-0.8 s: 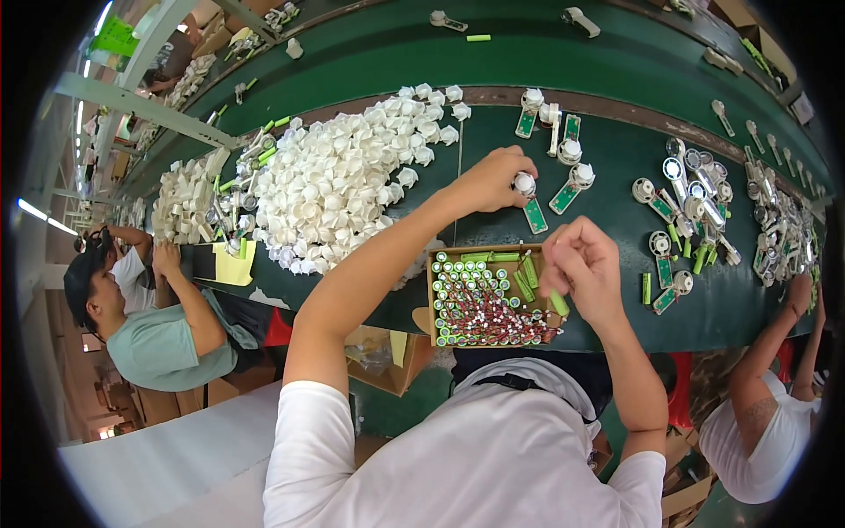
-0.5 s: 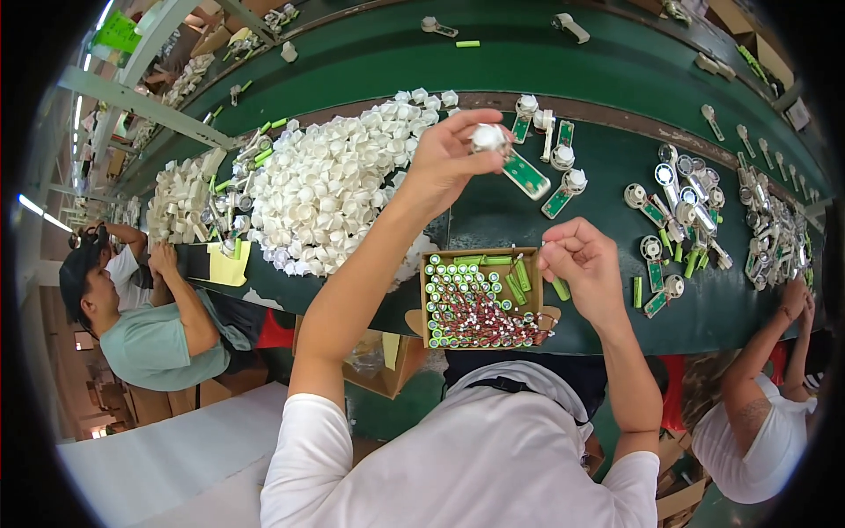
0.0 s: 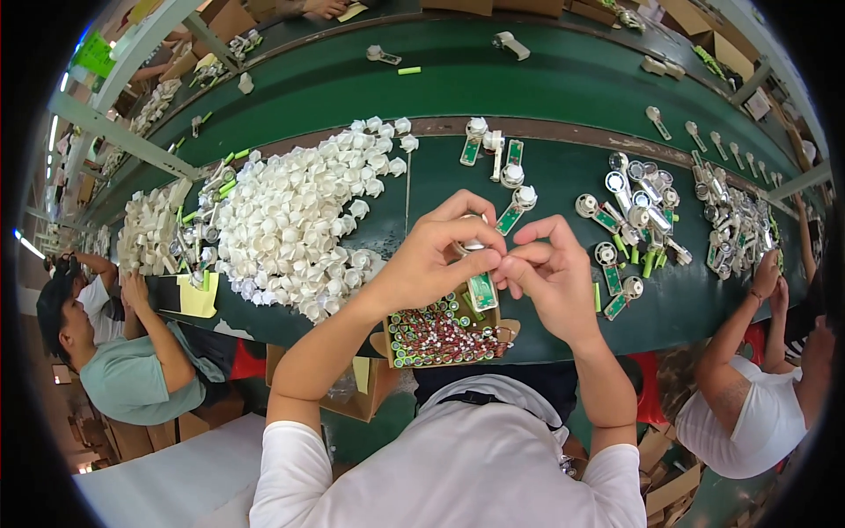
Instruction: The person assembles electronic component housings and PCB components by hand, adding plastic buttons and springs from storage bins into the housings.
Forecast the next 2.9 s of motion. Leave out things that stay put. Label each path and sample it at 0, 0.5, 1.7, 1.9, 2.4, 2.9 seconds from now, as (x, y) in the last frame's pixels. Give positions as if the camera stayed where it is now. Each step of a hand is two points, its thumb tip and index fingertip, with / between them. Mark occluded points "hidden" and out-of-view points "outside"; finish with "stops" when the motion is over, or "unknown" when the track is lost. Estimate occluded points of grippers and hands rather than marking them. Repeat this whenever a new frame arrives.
white housing with round head and green circuit board: (478, 271) (475, 270) (435, 259) (427, 262) (416, 266) (411, 283)
left hand: (491, 264)/(505, 252) (491, 257)/(492, 251) (449, 272)/(442, 199) (433, 279)/(438, 201) (412, 279)/(420, 204) (403, 307)/(412, 218)
right hand: (504, 260)/(516, 241) (502, 266)/(507, 257) (473, 303)/(478, 301) (465, 307)/(469, 305) (451, 311)/(458, 308) (443, 328)/(449, 323)

